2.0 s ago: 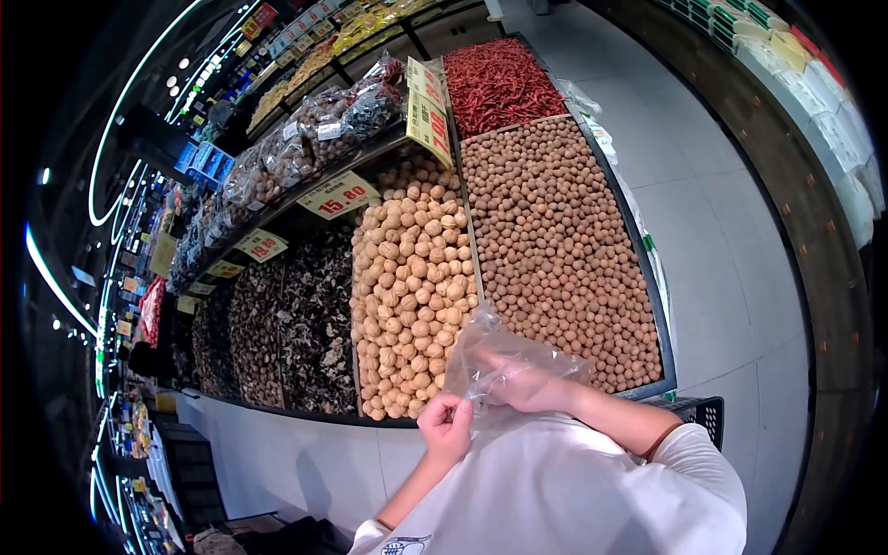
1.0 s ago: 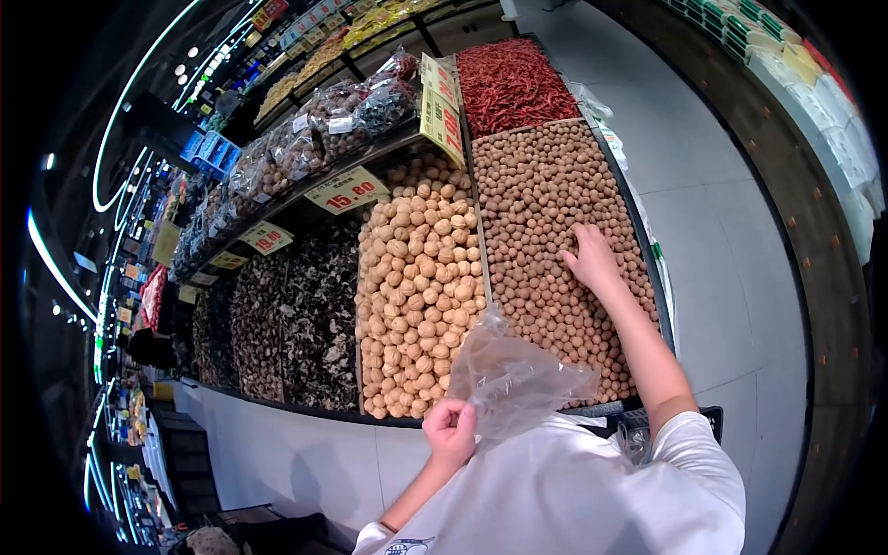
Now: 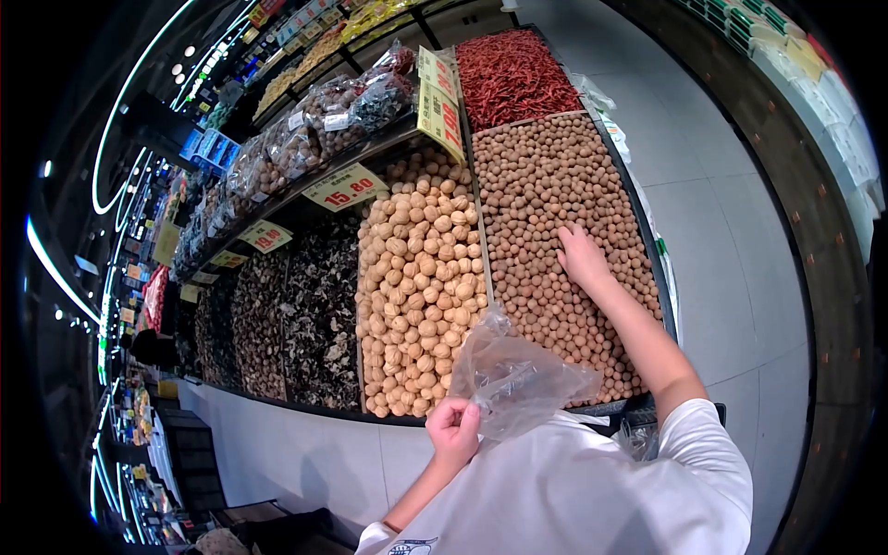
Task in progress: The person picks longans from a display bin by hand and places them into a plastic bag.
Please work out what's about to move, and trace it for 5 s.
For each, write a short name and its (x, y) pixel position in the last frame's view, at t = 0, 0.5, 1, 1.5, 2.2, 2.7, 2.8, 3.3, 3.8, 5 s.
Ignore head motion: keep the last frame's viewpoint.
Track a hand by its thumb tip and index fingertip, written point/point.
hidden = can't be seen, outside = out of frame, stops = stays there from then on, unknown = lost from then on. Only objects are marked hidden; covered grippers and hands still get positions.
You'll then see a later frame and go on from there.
clear plastic bag: (509, 377) (508, 377) (508, 377) (499, 368) (493, 385) (477, 397) (474, 397) (457, 385) (394, 368) (426, 347)
handful of longans: hidden (584, 238) (597, 300) (532, 383) hidden hidden hidden hidden hidden hidden
left hand: (473, 405)/(472, 412) (472, 406)/(472, 413) (471, 406)/(470, 415) (474, 411)/(472, 421) (439, 416)/(443, 425) (410, 404)/(415, 414) (406, 400)/(411, 410) (384, 395)/(391, 404) (349, 400)/(344, 393) (421, 434)/(411, 429)
right hand: (562, 253)/(565, 238) (572, 238)/(573, 238) (599, 280)/(588, 286) (513, 396)/(507, 389) (490, 361)/(474, 350) (528, 436)/(511, 419) (545, 416)/(542, 389) (518, 356)/(514, 359) (433, 352)/(431, 358) (454, 372)/(449, 369)

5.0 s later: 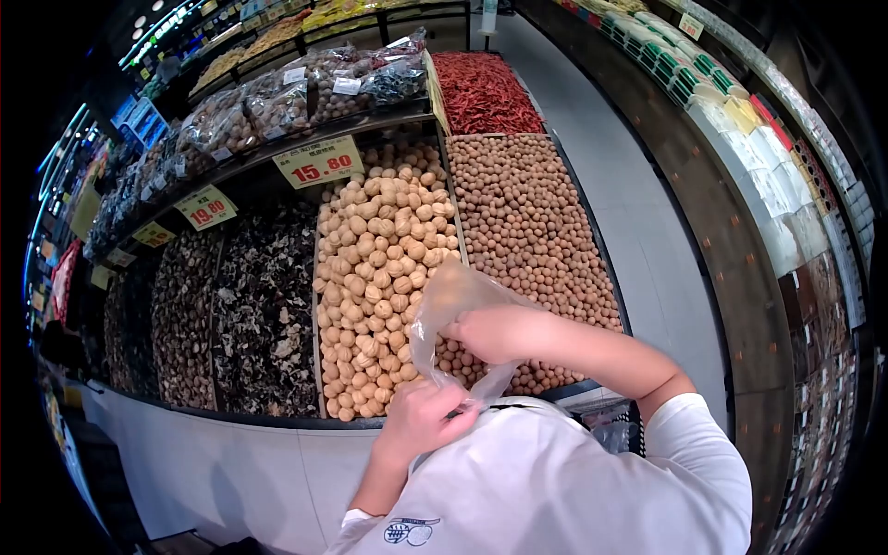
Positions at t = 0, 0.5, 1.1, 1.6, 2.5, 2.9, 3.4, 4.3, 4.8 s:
clear plastic bag: (461, 316) (452, 300) (473, 294) (478, 299) (479, 302) stops
handful of longans: hidden hidden hidden hidden (562, 300) (529, 277) (472, 304) hidden hidden
left hand: (474, 407)/(463, 404) (450, 375)/(434, 374) (455, 376)/(438, 372) (455, 383)/(442, 382) (460, 382)/(447, 381) (470, 383)/(459, 384) stops
right hand: (481, 345)/(470, 345) (464, 271)/(450, 254) (539, 323)/(556, 301) (512, 319)/(525, 299) (568, 278)/(565, 288) (513, 270)/(518, 283) (475, 316)/(467, 302) (459, 307)/(455, 287) (558, 286)/(559, 275)

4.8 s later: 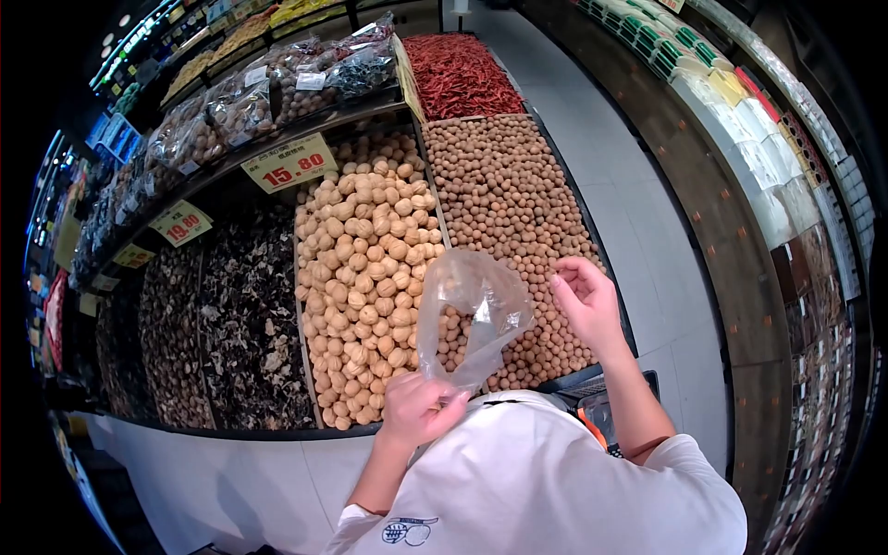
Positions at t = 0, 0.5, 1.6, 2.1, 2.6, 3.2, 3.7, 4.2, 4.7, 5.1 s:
clear plastic bag: (469, 314) (477, 319) (491, 321) (493, 323) (490, 320) (493, 328) stops
left hand: (463, 393)/(451, 398) (470, 391)/(460, 400) (491, 393)/(484, 400) (502, 391)/(496, 398) stops
right hand: (551, 284)/(551, 271) (530, 325)/(540, 304) (584, 284)/(580, 295) (459, 331)/(444, 321) (469, 310)/(449, 296) (500, 307)/(485, 286) (580, 307)/(584, 297) (545, 313)/(561, 289) (542, 309)/(555, 291) (542, 302)/(550, 294)

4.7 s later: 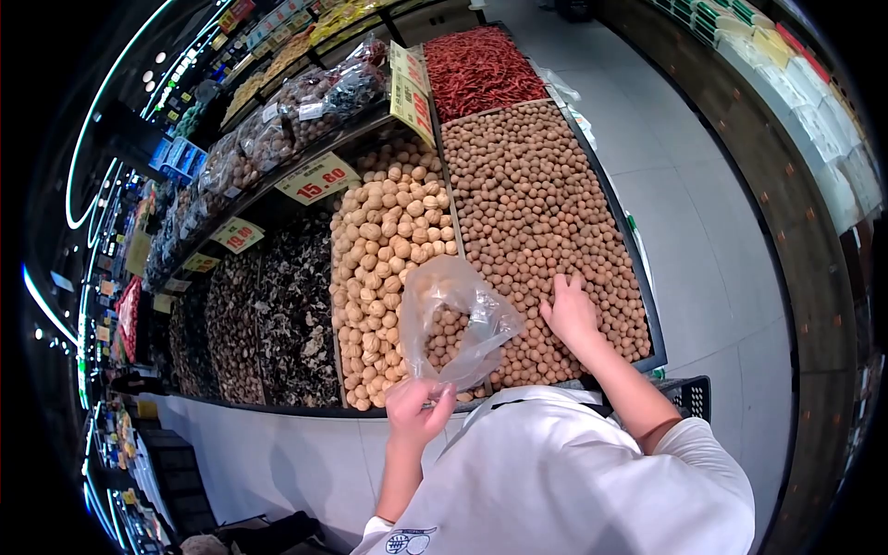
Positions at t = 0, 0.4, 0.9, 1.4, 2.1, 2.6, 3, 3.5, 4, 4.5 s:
handful of longans: hidden hidden hidden (580, 290) (563, 301) (544, 312) (436, 324) hidden hidden hidden
right hand: (545, 306)/(561, 286) (548, 297)/(558, 289) (555, 291)/(562, 287) (584, 271)/(577, 280) (558, 319)/(571, 315) (530, 316)/(526, 320) (428, 341)/(430, 326) (433, 326)/(428, 311) (467, 314)/(437, 300) (563, 299)/(562, 286)

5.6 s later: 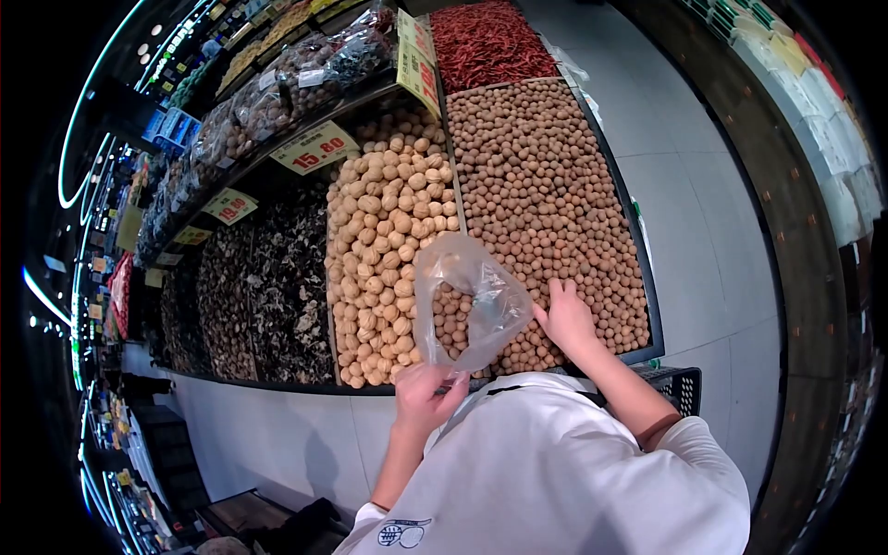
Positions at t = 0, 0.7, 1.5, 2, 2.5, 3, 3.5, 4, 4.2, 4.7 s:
clear plastic bag: (469, 298) (463, 302) (448, 304) (445, 304) (447, 304) (446, 307) (436, 310) (432, 311) (441, 307) (451, 309)
handful of longans: hidden hidden hidden hidden (576, 290) (538, 303) (456, 290) hidden hidden hidden
right hand: (538, 308)/(556, 290) (540, 306)/(546, 291) (542, 307)/(548, 296) (549, 307)/(548, 297) (586, 281)/(573, 280) (550, 282)/(536, 288) (440, 300)/(439, 297) (474, 309)/(468, 294) (536, 297)/(533, 288) (551, 327)/(563, 303)

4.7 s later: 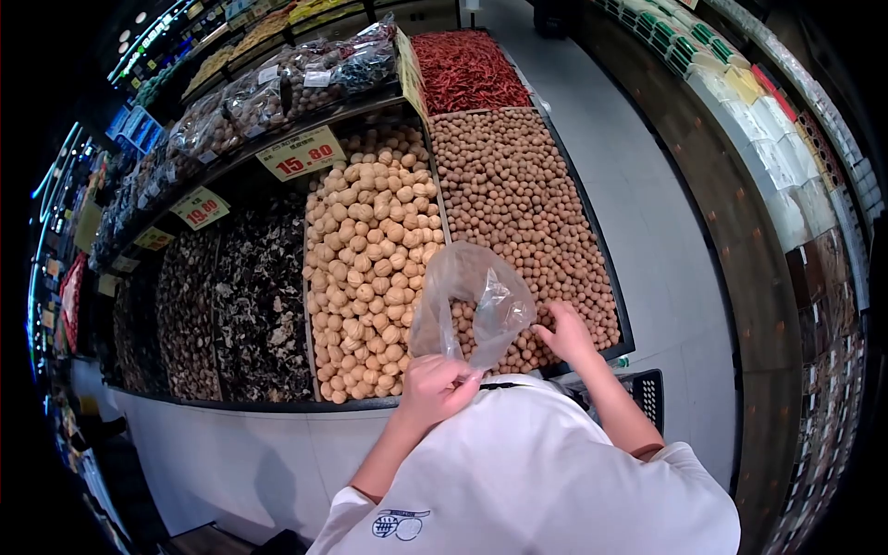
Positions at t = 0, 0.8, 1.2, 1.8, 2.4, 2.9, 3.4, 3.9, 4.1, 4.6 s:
handful of longans: hidden hidden hidden hidden (545, 315) (551, 307) (559, 296) (469, 302) (467, 293) hidden
right hand: (539, 327)/(549, 306) (515, 331)/(528, 304) (514, 327)/(523, 304) (525, 310)/(527, 310) (540, 297)/(538, 300) (527, 322)/(533, 309) (555, 279)/(552, 283) (464, 313)/(471, 301) (458, 306)/(464, 295) (465, 301)/(459, 287)

